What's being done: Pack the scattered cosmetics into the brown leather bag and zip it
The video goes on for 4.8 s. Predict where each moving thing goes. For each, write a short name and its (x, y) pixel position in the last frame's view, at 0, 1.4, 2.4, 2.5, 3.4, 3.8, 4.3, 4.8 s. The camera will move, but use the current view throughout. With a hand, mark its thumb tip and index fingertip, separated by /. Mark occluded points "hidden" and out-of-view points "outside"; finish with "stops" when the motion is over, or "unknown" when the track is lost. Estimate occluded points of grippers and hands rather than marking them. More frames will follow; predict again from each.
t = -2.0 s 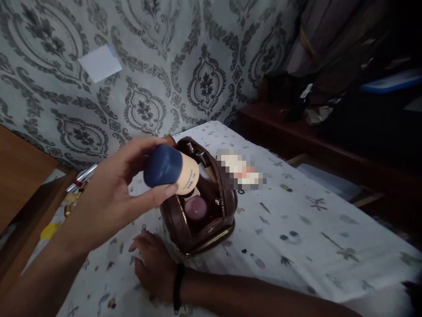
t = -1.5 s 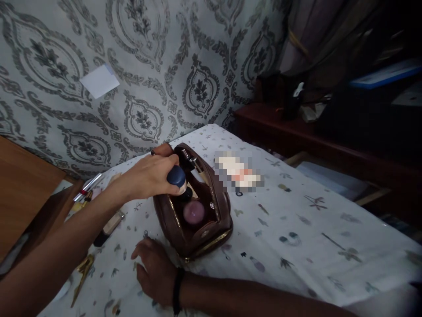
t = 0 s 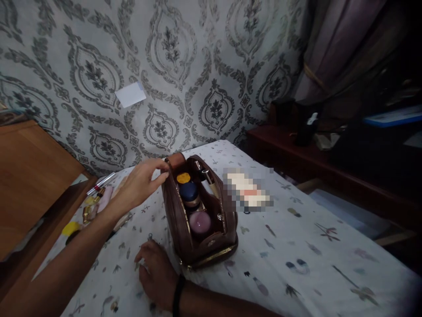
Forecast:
beige glass foundation bottle: (121, 223) (121, 223) (147, 265) (149, 260) (148, 267) (149, 269) (140, 280) (136, 276)
black foundation cap: hidden (109, 231) (81, 249) (98, 254) (123, 264) (124, 269) (118, 279) (121, 264)
left hand: (171, 170)/(173, 168) (108, 237)/(109, 225) (68, 249)/(81, 240) (82, 251)/(94, 241) (122, 269)/(129, 255) (124, 274)/(128, 259) (115, 293)/(124, 263) (129, 272)/(132, 249)
right hand: (143, 275)/(133, 266) (141, 267)/(130, 267) (133, 276)/(134, 274) (132, 272)/(136, 271) (136, 279)/(135, 275) (136, 285)/(135, 280) (121, 308)/(125, 293) (114, 312)/(130, 240)

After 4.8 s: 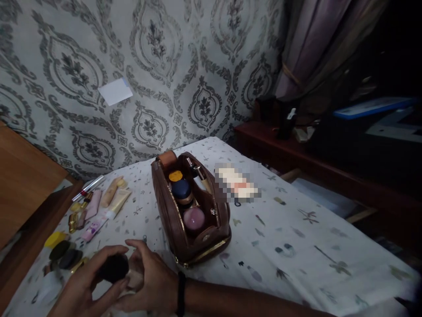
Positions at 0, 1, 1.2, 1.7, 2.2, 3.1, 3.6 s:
beige glass foundation bottle: (132, 278) (168, 198) (187, 213) (191, 210) (198, 196) hidden hidden
black foundation cap: (115, 268) (142, 184) (176, 193) (184, 193) (191, 189) (202, 195) (202, 197)
left hand: (124, 274)/(126, 250) (159, 195)/(146, 165) (185, 202)/(184, 183) (187, 199)/(190, 190) (195, 195)/(197, 185) (203, 202)/(199, 183) (201, 205)/(200, 194)
right hand: outside/(124, 242) (112, 303)/(118, 261) (119, 300)/(120, 267) (120, 297)/(117, 270) (120, 293)/(119, 277) (119, 295)/(119, 279) (114, 299)/(118, 280)

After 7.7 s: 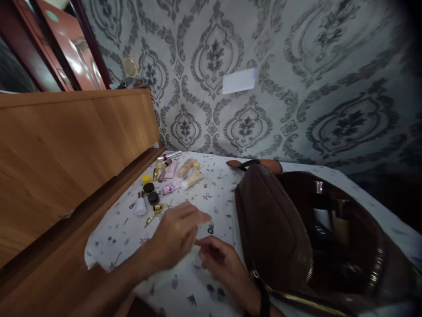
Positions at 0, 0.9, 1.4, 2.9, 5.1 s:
left hand: (196, 222)/(212, 225) (160, 189)/(165, 186) (184, 173)/(183, 169) (194, 183)/(189, 178) (172, 168)/(170, 166)
right hand: (198, 251)/(196, 247) (177, 237)/(175, 237) (182, 239)/(176, 239) (183, 240)/(176, 238) unknown

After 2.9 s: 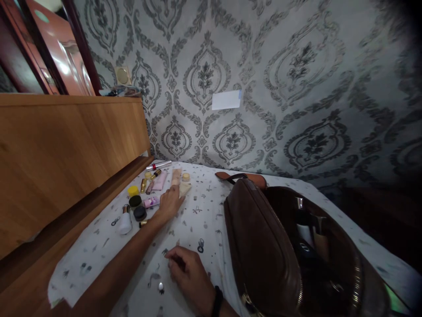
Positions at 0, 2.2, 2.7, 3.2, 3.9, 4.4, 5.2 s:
gold bottle with dark collar: (157, 173) (157, 173) (157, 173) (155, 173) (198, 235) stops
left hand: (183, 196)/(179, 191) (161, 179)/(158, 177) (160, 176)/(158, 172) (154, 169)/(153, 170) (191, 226)/(189, 231) (189, 230)/(191, 219) (192, 238)/(192, 214)

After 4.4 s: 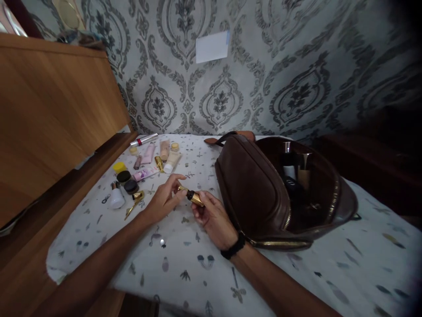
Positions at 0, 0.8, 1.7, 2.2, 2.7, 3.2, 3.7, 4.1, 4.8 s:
gold bottle with dark collar: (191, 195) (193, 195) (192, 197) (193, 199) (193, 201) (195, 184) (284, 132) (275, 142) hidden
left hand: (184, 189)/(185, 181) (188, 195)/(186, 175) (186, 190)/(184, 195) (186, 192)/(186, 195) (191, 197)/(189, 198) (191, 176)/(186, 173) (285, 122)/(276, 120) (271, 142)/(273, 142) (265, 159)/(259, 154)

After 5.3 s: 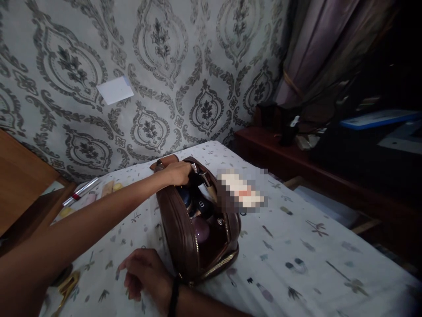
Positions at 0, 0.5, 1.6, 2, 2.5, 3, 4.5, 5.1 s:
pink patterned tube: (63, 251) (63, 251) (63, 251) (63, 251) (63, 251) hidden (87, 240) (88, 237)
left hand: (185, 181)/(187, 178) (185, 183)/(185, 179) (127, 217)/(134, 210) (98, 231)/(102, 222) (77, 241)/(78, 235) (90, 233)/(94, 226) (77, 230)/(82, 224) (72, 230)/(74, 224)
right hand: (121, 260)/(121, 270) (118, 261)/(120, 270) (113, 269)/(118, 270) (107, 274)/(115, 273) (103, 279)/(111, 276) (100, 282)/(111, 281) (107, 278)/(113, 279) (114, 275)/(116, 279)

